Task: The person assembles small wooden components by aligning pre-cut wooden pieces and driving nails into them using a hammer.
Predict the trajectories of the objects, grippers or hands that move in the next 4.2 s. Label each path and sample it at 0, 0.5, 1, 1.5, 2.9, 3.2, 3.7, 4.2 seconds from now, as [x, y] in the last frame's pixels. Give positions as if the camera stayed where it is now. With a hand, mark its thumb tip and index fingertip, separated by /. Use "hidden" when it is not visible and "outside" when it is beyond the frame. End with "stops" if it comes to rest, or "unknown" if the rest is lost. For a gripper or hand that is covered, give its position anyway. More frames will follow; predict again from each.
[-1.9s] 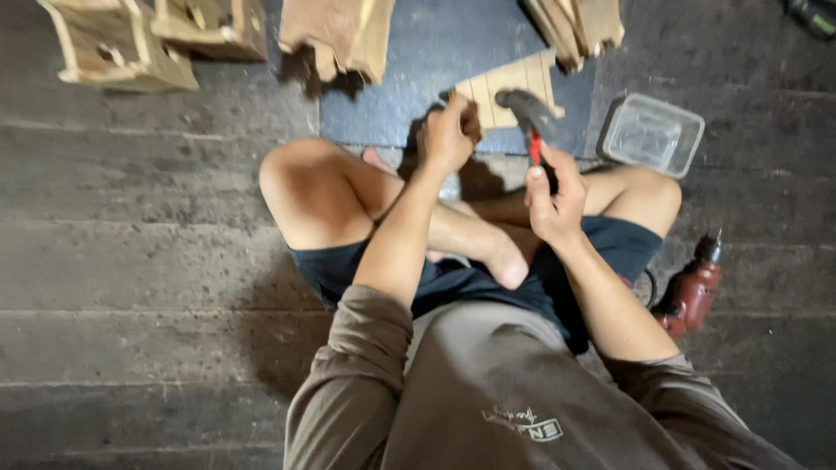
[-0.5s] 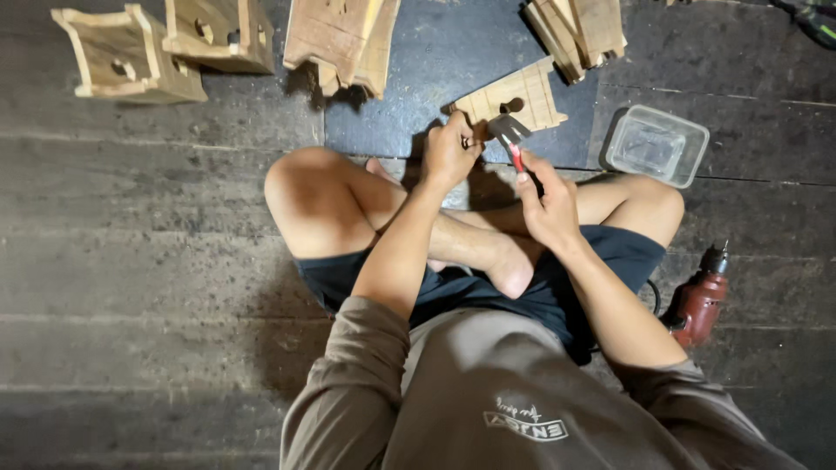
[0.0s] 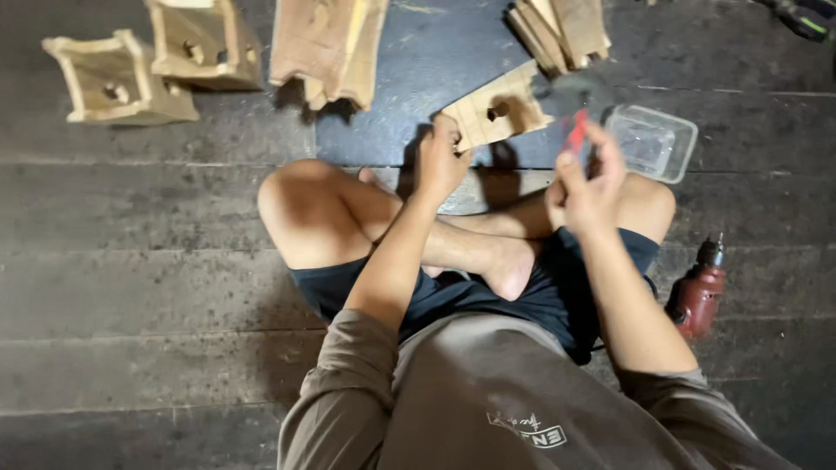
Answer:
claw hammer with red and black handle: [576, 120] [597, 129] [593, 136] [573, 129] hidden [561, 126] stops
left hand: [472, 152]/[456, 131] [481, 154]/[469, 92] [476, 150]/[460, 93] [516, 140]/[542, 110] [464, 149]/[471, 86] [495, 140]/[497, 86] [501, 138]/[498, 82] [506, 145]/[502, 88]
right hand: [559, 154]/[581, 125] [590, 144]/[599, 142] [588, 154]/[597, 144] [568, 162]/[573, 133] [526, 133]/[534, 118] [535, 141]/[537, 104] [532, 127]/[537, 112] [521, 136]/[537, 137]

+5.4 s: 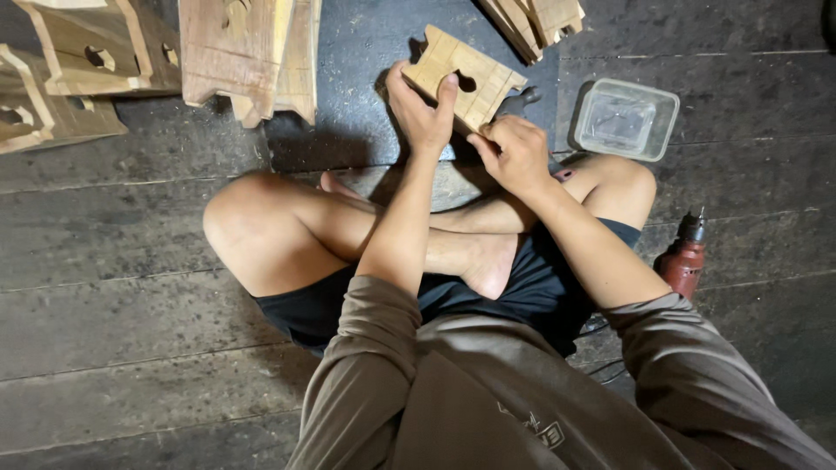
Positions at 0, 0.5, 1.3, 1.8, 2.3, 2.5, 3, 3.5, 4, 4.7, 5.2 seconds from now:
claw hammer with red and black handle: [526, 110] [526, 110] [526, 110] [526, 110] [526, 110] [526, 110] [526, 110] [526, 110] [566, 151] [569, 142] [549, 157]
left hand: [450, 80]/[405, 62] [447, 78]/[406, 59] [447, 91]/[403, 83] [450, 94]/[402, 86] [448, 96]/[403, 87] [446, 96]/[401, 86] [448, 96]/[404, 86] [448, 95]/[402, 86] [446, 96]/[399, 86] stops
right hand: [470, 134]/[488, 139] [603, 102]/[604, 105] [593, 110]/[589, 104] [587, 124]/[581, 117] [512, 110]/[512, 114] [491, 118]/[486, 118] [485, 118]/[480, 125] [517, 139]/[541, 104] [552, 182]/[564, 150] [552, 171]/[561, 131] [534, 190]/[545, 162]

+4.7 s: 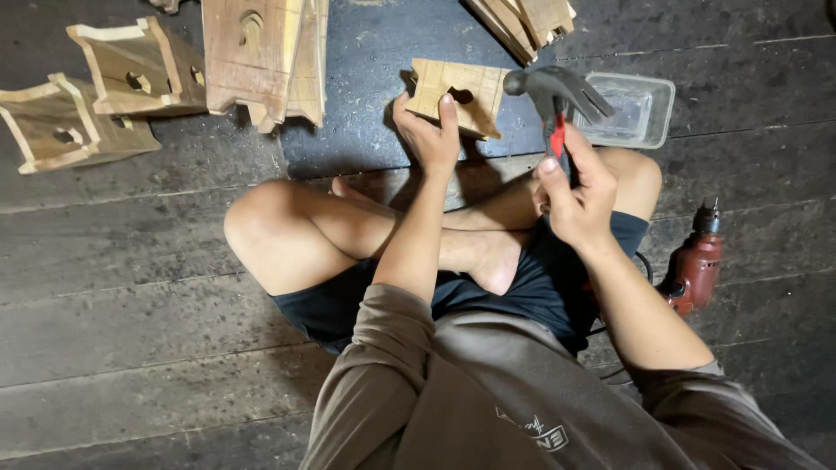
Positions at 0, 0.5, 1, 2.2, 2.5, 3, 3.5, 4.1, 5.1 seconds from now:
claw hammer with red and black handle: [558, 128] [538, 147] [521, 158] [515, 146] [531, 141] [548, 142] [507, 141] [507, 143] [514, 159]
small wooden box assembly with keyhole cutout: [458, 97] [457, 97] [457, 98] [455, 94] [460, 99] [480, 97] [482, 92] stops
left hand: [450, 101]/[403, 94] [446, 101]/[400, 96] [448, 102]/[403, 97] [446, 100]/[403, 97] [456, 108]/[402, 91] [470, 139]/[446, 131] [462, 140]/[447, 136] [462, 140]/[450, 134] [468, 134]/[451, 54]
right hand: [547, 158]/[553, 120] [532, 179]/[540, 151] [515, 177]/[517, 163] [516, 175]/[518, 154] [532, 171]/[536, 143] [547, 185]/[562, 144] [510, 179]/[510, 148] [509, 182]/[510, 152] [523, 182]/[527, 169]

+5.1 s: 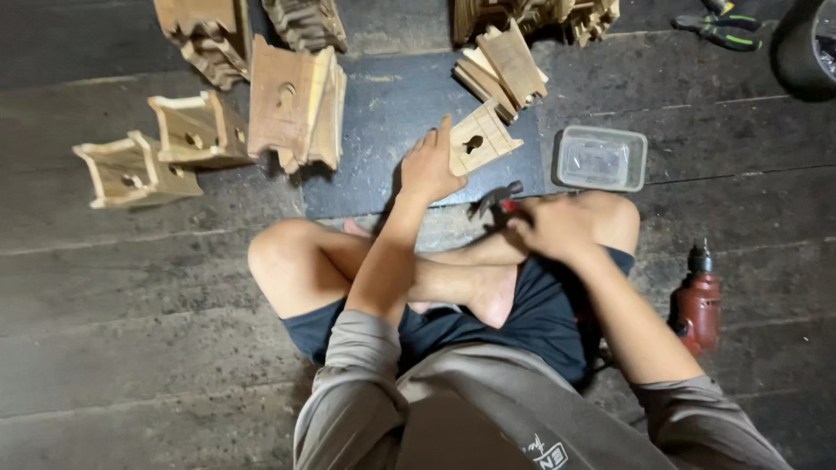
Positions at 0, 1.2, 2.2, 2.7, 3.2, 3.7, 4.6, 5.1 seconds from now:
small wooden box assembly with keyhole cutout: [474, 142] [460, 155] [462, 153] [462, 153] [463, 154] [461, 154] [470, 150] [469, 149]
small metal nail: hidden [523, 161] hidden hidden hidden hidden [479, 168] [479, 166]
left hand: [464, 182]/[447, 118] [449, 194]/[434, 140] [454, 193]/[437, 140] [454, 191]/[438, 139] [455, 193]/[439, 141] [454, 195]/[439, 140] [458, 183]/[446, 136] [460, 183]/[445, 134]
right hand: [514, 221]/[518, 211] [535, 154]/[535, 151] [476, 170]/[476, 173] [477, 169]/[477, 171] [478, 174]/[476, 174] [478, 171]/[476, 174] [484, 168]/[486, 172] [482, 166]/[485, 170]

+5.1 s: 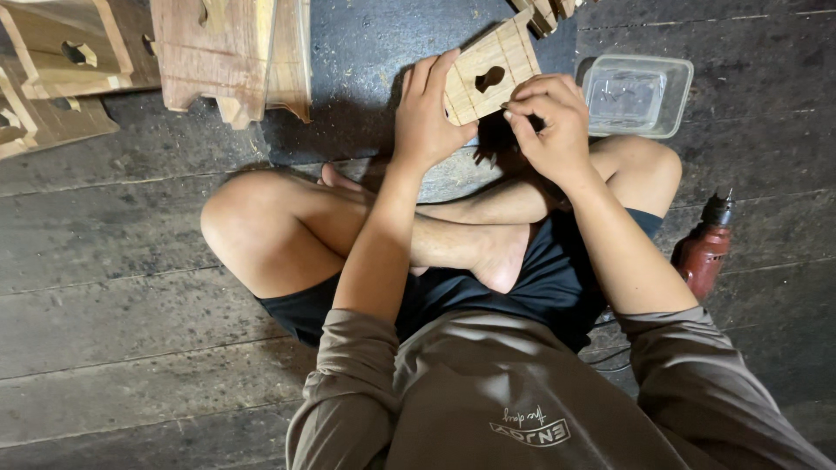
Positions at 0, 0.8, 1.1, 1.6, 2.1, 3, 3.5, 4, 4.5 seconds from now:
claw hammer with red and black handle: [507, 146] [507, 146] [507, 146] [516, 150] [516, 150] [543, 148] [543, 145] [545, 140] [585, 170]
small metal nail: [504, 107] [530, 147] hidden hidden hidden hidden hidden hidden hidden
left hand: [472, 122]/[457, 52] [524, 156]/[530, 144] [502, 132]/[508, 121] [483, 99]/[487, 100] [490, 99]/[491, 101] [475, 118]/[489, 102] [492, 106]/[486, 92] [486, 112]/[489, 107] [492, 113]/[483, 90]
right hand: [509, 108]/[511, 114] [531, 152]/[531, 152] [539, 148]/[544, 129] [519, 186]/[527, 149] [518, 187]/[533, 156] [543, 176]/[549, 138] [544, 175]/[547, 143] [545, 168]/[550, 135] [575, 207]/[577, 197]

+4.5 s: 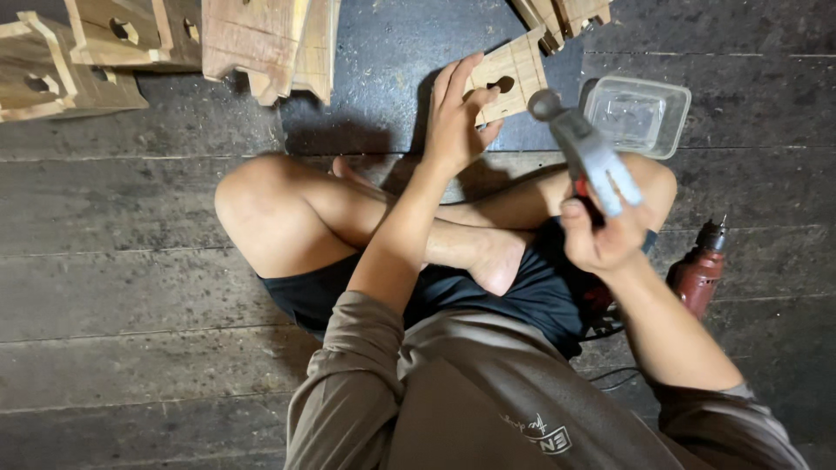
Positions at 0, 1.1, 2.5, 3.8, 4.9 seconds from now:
claw hammer with red and black handle: [584, 176] [540, 140] [534, 140] [545, 149] [545, 149]
small wooden box assembly with keyhole cutout: [502, 84] [504, 81] [466, 78] [483, 60] [469, 90]
yellow-handled chisel: hidden hidden hidden outside [600, 118]
left hand: [499, 121]/[493, 98] [498, 122]/[494, 96] [466, 118]/[470, 106] [485, 101]/[463, 35] [464, 135]/[439, 64]
right hand: [572, 204]/[575, 197] [541, 164]/[542, 144] [546, 182]/[549, 156] outside [502, 109]/[528, 129]

